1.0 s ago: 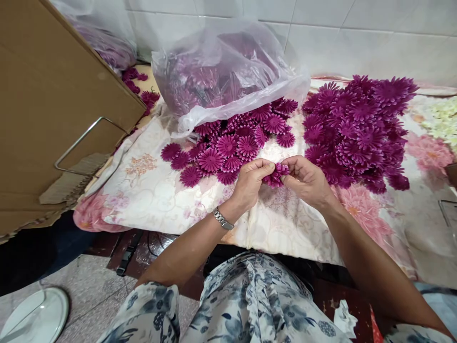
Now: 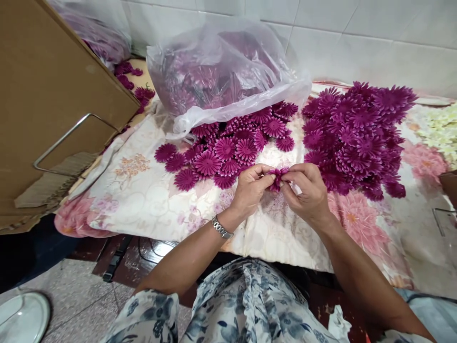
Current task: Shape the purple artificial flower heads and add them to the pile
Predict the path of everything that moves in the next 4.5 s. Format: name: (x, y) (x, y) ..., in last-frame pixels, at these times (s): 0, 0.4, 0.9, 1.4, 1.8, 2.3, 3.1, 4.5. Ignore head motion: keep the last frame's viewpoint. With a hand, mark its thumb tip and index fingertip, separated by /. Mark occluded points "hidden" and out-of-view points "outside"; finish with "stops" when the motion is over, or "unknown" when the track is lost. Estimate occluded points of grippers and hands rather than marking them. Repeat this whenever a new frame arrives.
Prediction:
left hand: (279, 177)/(277, 175) (281, 179)/(279, 176) (281, 175)/(273, 176) (283, 177)/(285, 169) (284, 178)/(287, 170) (275, 171)/(277, 174) (289, 178)/(283, 183) (285, 178)/(282, 185)
right hand: (286, 182)/(282, 182) (283, 182)/(283, 179) (286, 183)/(282, 182) (283, 180)/(285, 178) (283, 179)/(283, 180) (310, 172)/(309, 173) (286, 183)/(287, 181) (283, 181)/(283, 184)

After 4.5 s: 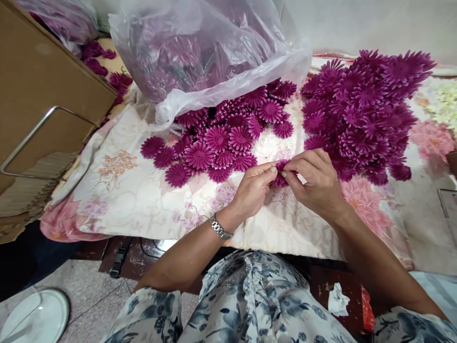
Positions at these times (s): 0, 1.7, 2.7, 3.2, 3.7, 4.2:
left hand: (283, 168)/(280, 176) (278, 166)/(278, 169) (280, 171)/(285, 166) stops
right hand: (281, 170)/(281, 174) (358, 144)/(358, 137) (395, 129)/(414, 112) (282, 171)/(282, 174) (285, 171)/(285, 173) (287, 174)/(286, 175)

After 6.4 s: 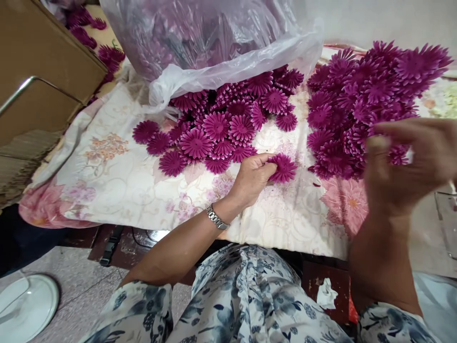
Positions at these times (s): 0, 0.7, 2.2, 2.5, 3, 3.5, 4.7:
left hand: (281, 167)/(286, 166) (294, 168)/(294, 156) (288, 169)/(291, 159) (288, 171)/(296, 160) (283, 169)/(291, 159) (285, 170)/(294, 160) (283, 164)/(287, 155)
right hand: (364, 151)/(372, 125) (387, 132)/(380, 125) (379, 127)/(383, 119) (287, 166)/(287, 169) (337, 149)/(335, 150) (297, 166)/(297, 164) (356, 141)/(355, 144)

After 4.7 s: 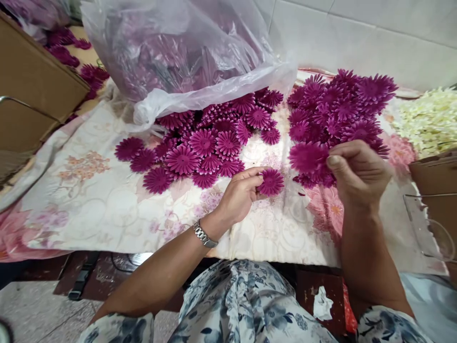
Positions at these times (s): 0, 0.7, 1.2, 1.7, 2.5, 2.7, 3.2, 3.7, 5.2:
purple flower layer: hidden hidden (364, 132) (333, 128) stops
left hand: (267, 178)/(270, 169) (275, 182)/(267, 189) (275, 180)/(272, 175) (276, 184)/(275, 174) (268, 181)/(271, 173) (272, 185)/(272, 172) (274, 184)/(272, 177) (270, 189)/(273, 177) (256, 181)/(268, 180)
right hand: (328, 156)/(327, 158) (281, 181)/(282, 186) (371, 124)/(365, 115) (271, 184)/(274, 183) (282, 181)/(283, 184) (279, 181)/(280, 184) (275, 183)/(277, 186) (273, 186)/(276, 186) (285, 180)/(286, 183)

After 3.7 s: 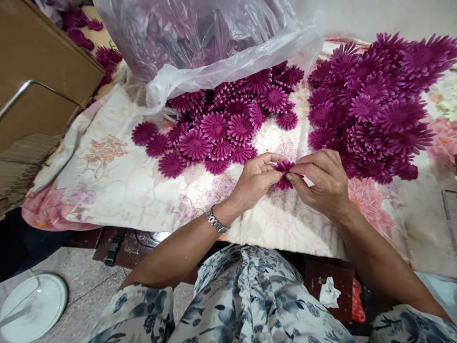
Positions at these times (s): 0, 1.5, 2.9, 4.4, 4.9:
purple flower layer: hidden (298, 170) (323, 173) hidden hidden
left hand: (285, 177)/(289, 164) (270, 168)/(284, 168) (277, 170)/(278, 177) (281, 174)/(281, 182) (278, 175)/(281, 182)
right hand: (288, 174)/(292, 174) (302, 167)/(303, 171) (301, 171)/(301, 174) (288, 182)/(290, 177) (319, 163)/(319, 169)

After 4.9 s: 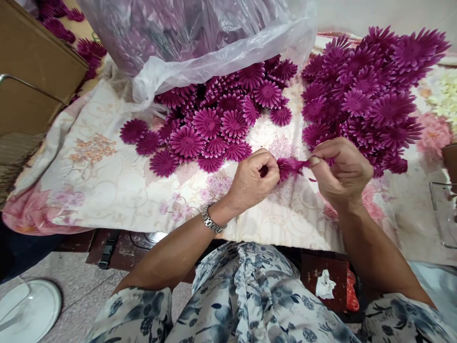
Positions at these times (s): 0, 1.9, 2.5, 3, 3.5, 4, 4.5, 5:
left hand: (272, 171)/(275, 178) (277, 167)/(278, 146) (284, 169)/(281, 152) (283, 169)/(272, 172) (289, 165)/(269, 178) (293, 170)/(281, 171) (285, 172)/(282, 163) (280, 165)/(272, 165)

